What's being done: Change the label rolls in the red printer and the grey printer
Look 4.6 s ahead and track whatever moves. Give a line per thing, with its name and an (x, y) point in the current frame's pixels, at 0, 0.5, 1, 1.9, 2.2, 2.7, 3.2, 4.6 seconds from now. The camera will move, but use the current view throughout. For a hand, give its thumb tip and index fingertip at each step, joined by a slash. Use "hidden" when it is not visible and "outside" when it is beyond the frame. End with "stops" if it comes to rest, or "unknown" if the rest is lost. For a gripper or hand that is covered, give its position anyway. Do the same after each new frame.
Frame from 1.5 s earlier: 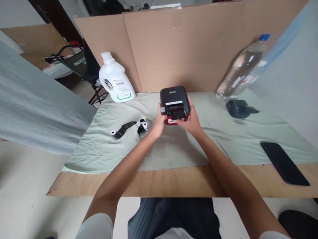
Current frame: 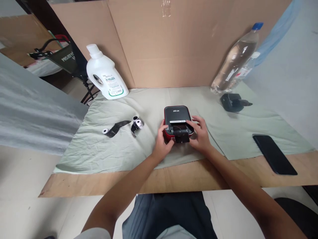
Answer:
left hand: (174, 140)/(169, 126) (171, 138)/(170, 128) (169, 133)/(169, 129) (168, 133)/(170, 128) (176, 140)/(180, 131) (177, 141)/(180, 132) (175, 141)/(178, 132) (146, 127)/(143, 119)
right hand: (185, 136)/(186, 121) (186, 135)/(184, 124) (186, 135)/(187, 124) (195, 135)/(188, 124) (193, 120)/(187, 109) (186, 119)/(181, 117) (178, 123)/(176, 123) (147, 126)/(145, 123)

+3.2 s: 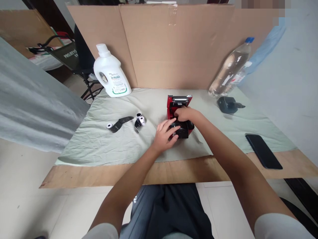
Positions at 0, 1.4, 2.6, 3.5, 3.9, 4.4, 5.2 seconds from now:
black label roll with white core: (112, 126) (112, 126) (112, 126) (108, 115) (170, 106) (188, 108) (179, 118)
black label roll with white core: hidden (150, 116) (129, 127) stops
left hand: (177, 135)/(180, 128) (151, 121)/(149, 114) (133, 129)/(129, 126) (116, 117)/(109, 111) (175, 112)/(168, 100) (193, 124)/(187, 105) (188, 130)/(185, 129)
right hand: (179, 120)/(177, 121) (153, 120)/(151, 117) (137, 144)/(136, 143) (138, 142)/(138, 142) (179, 100)/(176, 103) (190, 110)/(186, 107) (182, 119)/(178, 118)

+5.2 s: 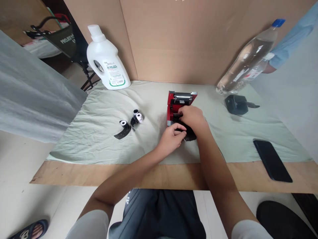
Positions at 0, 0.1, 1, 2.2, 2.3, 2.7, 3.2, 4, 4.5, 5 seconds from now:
red label printer with black lid: (180, 114) (180, 114) (180, 118) (180, 120) (181, 121) (181, 121) (180, 120) (150, 84) (122, 90) (123, 91)
left hand: (189, 133)/(185, 132) (188, 133)/(185, 132) (183, 139)/(183, 138) (167, 124)/(170, 122) (167, 124)/(170, 122) (167, 123)/(170, 122) (168, 123)/(170, 118) (139, 81)/(142, 79) (114, 87)/(114, 88) (102, 79)/(104, 81)
right hand: (183, 119)/(179, 117) (181, 118)/(178, 117) (194, 117)/(198, 103) (192, 119)/(190, 109) (192, 119)/(190, 109) (192, 120)/(191, 109) (193, 119)/(191, 112) (155, 79)/(156, 75) (125, 89)/(128, 84) (140, 90)/(142, 87)

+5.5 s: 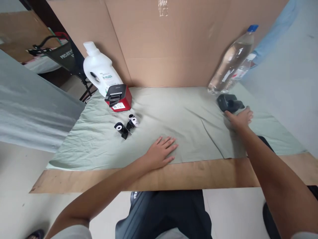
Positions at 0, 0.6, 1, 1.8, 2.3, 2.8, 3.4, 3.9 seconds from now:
small dark grey label printer: (228, 103) (201, 112) (181, 118) (174, 124) stops
left hand: (174, 157)/(177, 146) (175, 164)/(179, 149) (175, 165)/(178, 150) (173, 165)/(177, 154) (167, 119)/(165, 116) (167, 122)/(165, 120) stops

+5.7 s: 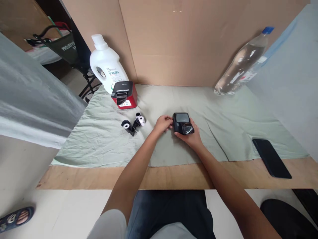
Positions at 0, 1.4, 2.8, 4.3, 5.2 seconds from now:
black label roll with white core: hidden hidden hidden (103, 115) (106, 125)

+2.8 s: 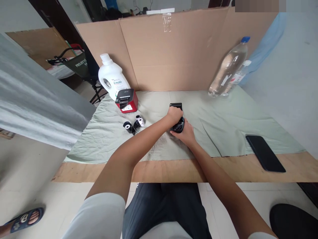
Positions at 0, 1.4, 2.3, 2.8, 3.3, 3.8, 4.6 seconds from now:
black label roll with white core: (128, 127) (128, 127) (128, 127) (133, 130) (173, 115) (177, 116) (177, 120)
black label roll with white core: hidden (108, 118) (110, 127) (112, 131) stops
right hand: (171, 132)/(180, 120) (171, 131)/(181, 118) (171, 131)/(181, 118) (173, 130)/(182, 116) (177, 119)/(174, 116) (181, 117)/(177, 115) (180, 108)/(180, 103)

